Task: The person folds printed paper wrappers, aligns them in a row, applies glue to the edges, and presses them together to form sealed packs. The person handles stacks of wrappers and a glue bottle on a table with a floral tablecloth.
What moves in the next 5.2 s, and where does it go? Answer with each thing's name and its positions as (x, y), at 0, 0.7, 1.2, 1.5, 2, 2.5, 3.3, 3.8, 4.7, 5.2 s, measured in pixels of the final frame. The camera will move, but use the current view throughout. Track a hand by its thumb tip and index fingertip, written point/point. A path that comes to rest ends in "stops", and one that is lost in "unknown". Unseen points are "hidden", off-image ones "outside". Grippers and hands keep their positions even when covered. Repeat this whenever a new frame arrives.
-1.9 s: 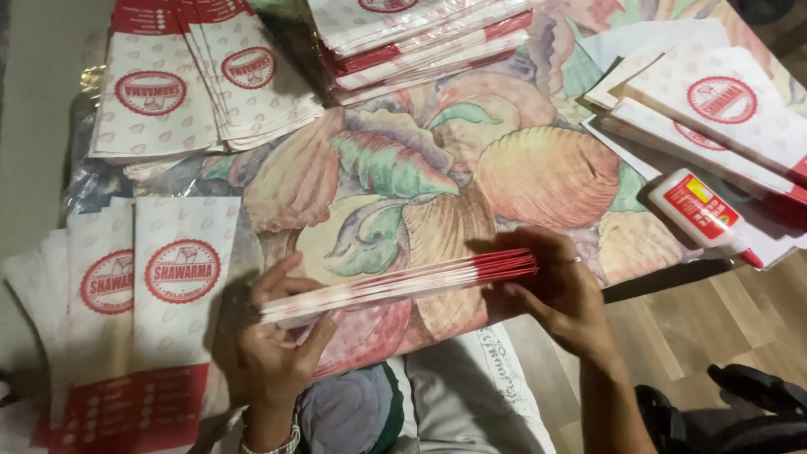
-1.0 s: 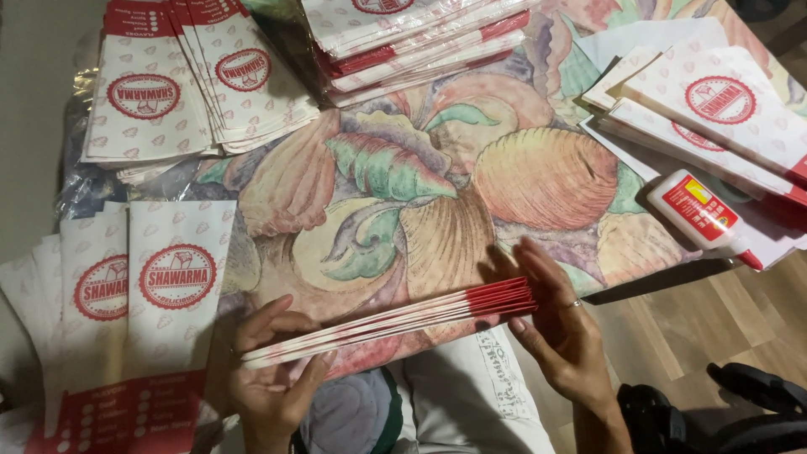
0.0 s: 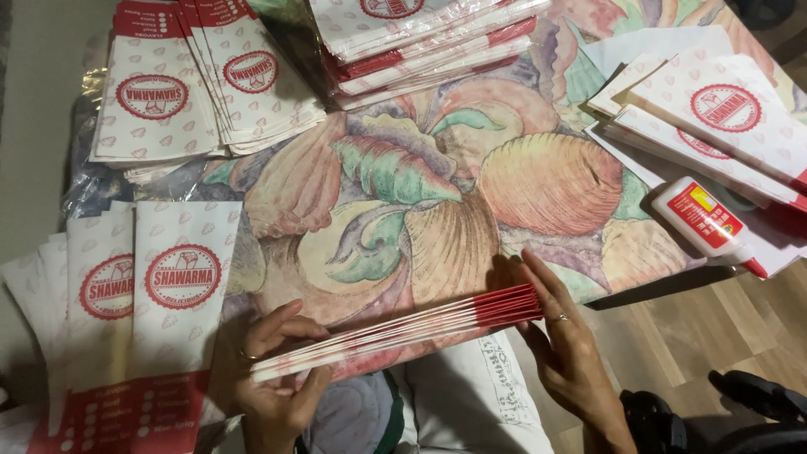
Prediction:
stack of folded shawarma wrappers: (397, 332) (434, 426) (432, 437) (431, 444) outside outside (442, 427) (467, 426) (407, 323) hidden
red and white shawarma wrapper: (101, 328) (101, 328) (101, 328) (101, 328) (101, 328) (101, 328) (101, 328) (101, 328) (101, 328) (107, 309)
left hand: (330, 353)/(293, 302) (286, 373)/(327, 357) (431, 452)/outside outside outside outside (439, 427)/(435, 431) outside/(430, 360) (319, 325)/(334, 311) (117, 352)/(114, 315)
right hand: (516, 321)/(521, 265) (594, 418)/(658, 377) unknown

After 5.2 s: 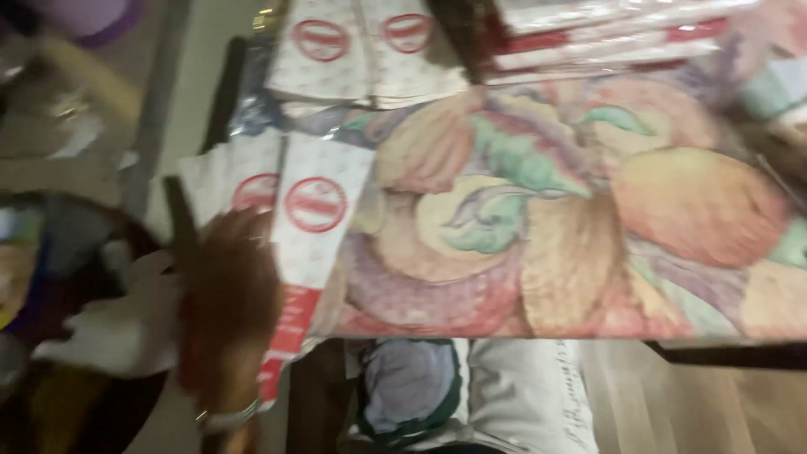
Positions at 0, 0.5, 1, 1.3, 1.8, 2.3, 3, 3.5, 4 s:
red and white shawarma wrapper: (306, 242) (450, 225) (501, 212) (510, 206) (514, 214) (515, 213) (504, 215) (583, 210) (740, 203)
red and white shawarma wrapper: (252, 214) (366, 219) (418, 212) (420, 210) (420, 210) (420, 210) (420, 210) (420, 207) (579, 208)
left hand: (267, 249)/(272, 217) (440, 235)/(403, 186) (448, 250)/(447, 230) (508, 328)/(506, 304) (515, 328)/(506, 321) (517, 315)/(509, 311) (496, 311)/(508, 306) (403, 287)/(424, 240) (562, 291)/(589, 252)
right hand: (558, 269)/(549, 243) (503, 302)/(496, 276) (503, 322)/(497, 296) (524, 331)/(523, 303) (528, 337)/(526, 323) (523, 324)/(535, 321) (518, 322)/(515, 308) (593, 309)/(585, 296) (754, 305)/(743, 291)

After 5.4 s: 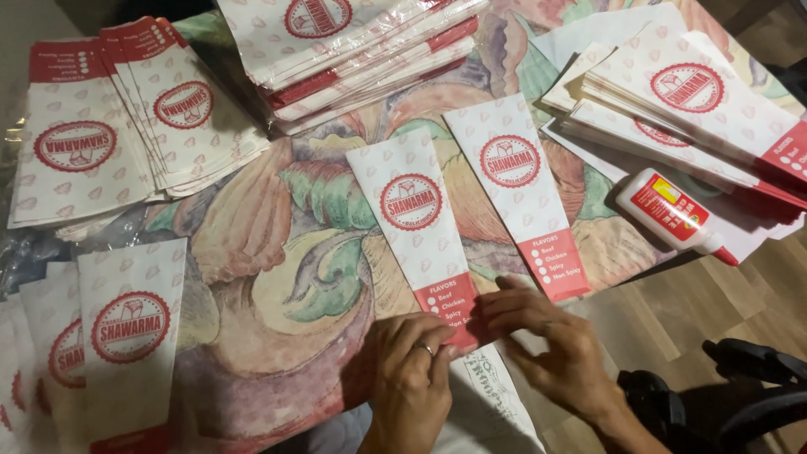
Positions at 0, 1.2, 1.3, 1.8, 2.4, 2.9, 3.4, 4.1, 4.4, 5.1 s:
red and white shawarma wrapper: (522, 195) (555, 187) stops
red and white shawarma wrapper: (422, 240) (499, 206) stops
red and white shawarma wrapper: (131, 366) (131, 366) (131, 366) (131, 366) (217, 333) (413, 253) (406, 242) (402, 247) (401, 247) (427, 242)
red and white shawarma wrapper: hidden hidden hidden hidden (152, 345) (340, 283) (339, 290) stops
red and white shawarma wrapper: hidden hidden hidden hidden (100, 364) (273, 322) stops
left hand: (452, 334)/(452, 334) (548, 300)/(545, 271) (548, 301)/(544, 270) (541, 307)/(533, 285) (211, 387)/(214, 352) (407, 281)/(348, 236) (446, 368)/(434, 346) (427, 344)/(432, 350) (430, 341)/(431, 340) (460, 342)/(462, 314)
right hand: (494, 332)/(491, 331) (585, 283)/(588, 268) (585, 283)/(586, 271) (582, 285)/(585, 269) (565, 283)/(571, 249) (423, 374)/(418, 346) (447, 371)/(440, 346) (446, 351)/(455, 347) (446, 352)/(453, 343) (541, 297)/(531, 281)

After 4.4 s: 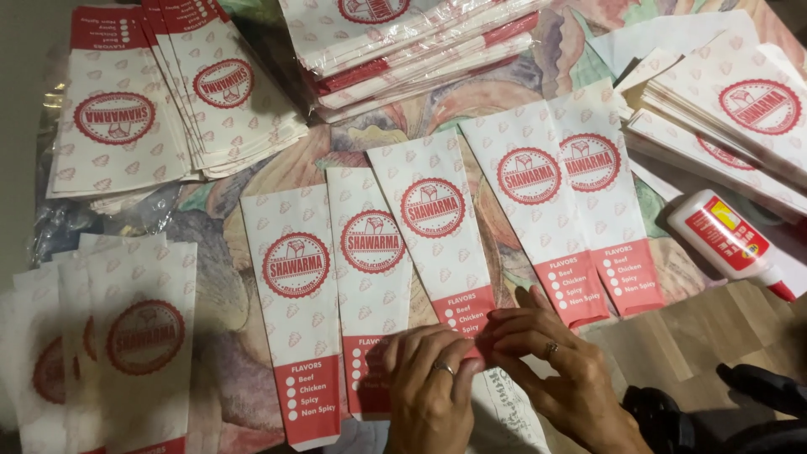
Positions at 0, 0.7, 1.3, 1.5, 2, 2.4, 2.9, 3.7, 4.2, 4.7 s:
red and white shawarma wrapper: (445, 246) (468, 240) (494, 227) stops
red and white shawarma wrapper: (373, 284) (373, 284) (373, 284) (373, 284) (415, 254) (427, 251) (424, 249) (427, 249) stops
left hand: (473, 349)/(472, 347) (497, 350)/(502, 321) (516, 340)/(529, 305) (477, 348)/(491, 313) (463, 315)/(433, 254) (499, 335)/(453, 256) (476, 375)/(461, 362) (473, 362)/(466, 373) (464, 355)/(458, 370) (450, 351)/(456, 329)
right hand: (488, 360)/(496, 352) (591, 313)/(582, 294) (582, 324)/(582, 303) (586, 326)/(587, 302) (527, 346)/(514, 323) (528, 348)/(518, 324) (487, 379)/(465, 359) (492, 380)/(469, 358) (484, 359)/(481, 363) (481, 351)/(480, 347)

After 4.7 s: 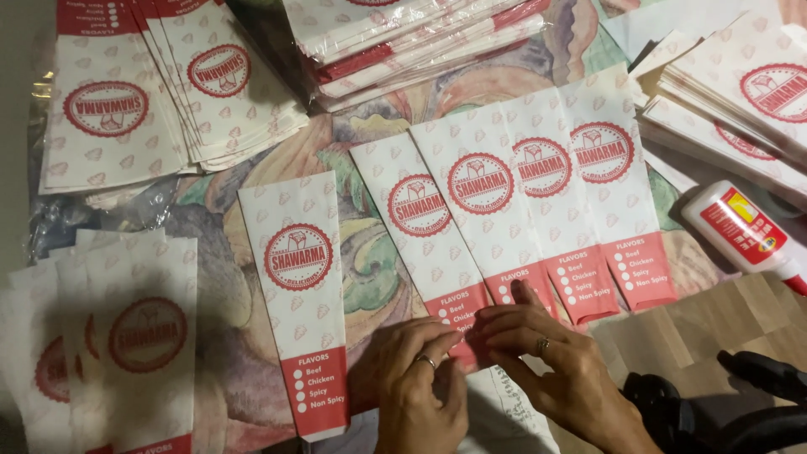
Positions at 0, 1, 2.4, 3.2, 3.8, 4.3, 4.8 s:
red and white shawarma wrapper: (304, 304) (304, 304) (362, 269) (366, 273) (363, 276) (357, 278) (336, 291)
red and white shawarma wrapper: (145, 372) (145, 372) (145, 372) (145, 372) (145, 372) (149, 374) (318, 280)
left hand: (454, 356)/(459, 333) (464, 356)/(465, 319) (423, 341)/(397, 308) (406, 388)/(399, 385) (388, 378)/(395, 372) (138, 432)/(132, 380) (353, 317)/(304, 274)
right hand: (486, 357)/(485, 353) (535, 338)/(526, 320) (467, 372)/(462, 343) (433, 391)/(417, 381) (421, 375)/(414, 367) (430, 378)/(411, 373) (430, 375)/(410, 368)

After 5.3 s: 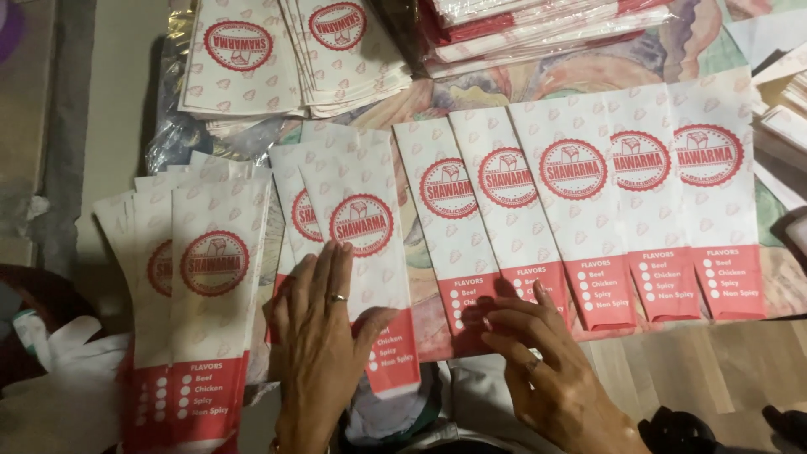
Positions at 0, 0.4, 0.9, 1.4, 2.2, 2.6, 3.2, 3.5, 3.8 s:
red and white shawarma wrapper: (371, 265) (372, 274) (487, 254) (396, 244) stops
red and white shawarma wrapper: (315, 246) (313, 262) (320, 259) (198, 279) (251, 268) stops
red and white shawarma wrapper: (285, 252) (280, 265) (264, 266) (249, 266) (197, 282) stops
left hand: (395, 311)/(345, 246) (343, 285)/(272, 253) (328, 291)/(286, 275) (204, 313)/(168, 301) (419, 347)/(420, 326) (417, 363)/(413, 353) (409, 351)/(410, 353) (403, 354)/(407, 340) (402, 349)/(410, 338)
right hand: (510, 344)/(485, 341) (409, 388)/(385, 359) (616, 419)/(585, 341) (422, 364)/(407, 332) (481, 349)/(474, 337) (444, 369)/(439, 348) (431, 358)/(431, 356) (429, 351)/(431, 346) (435, 350)/(430, 343)

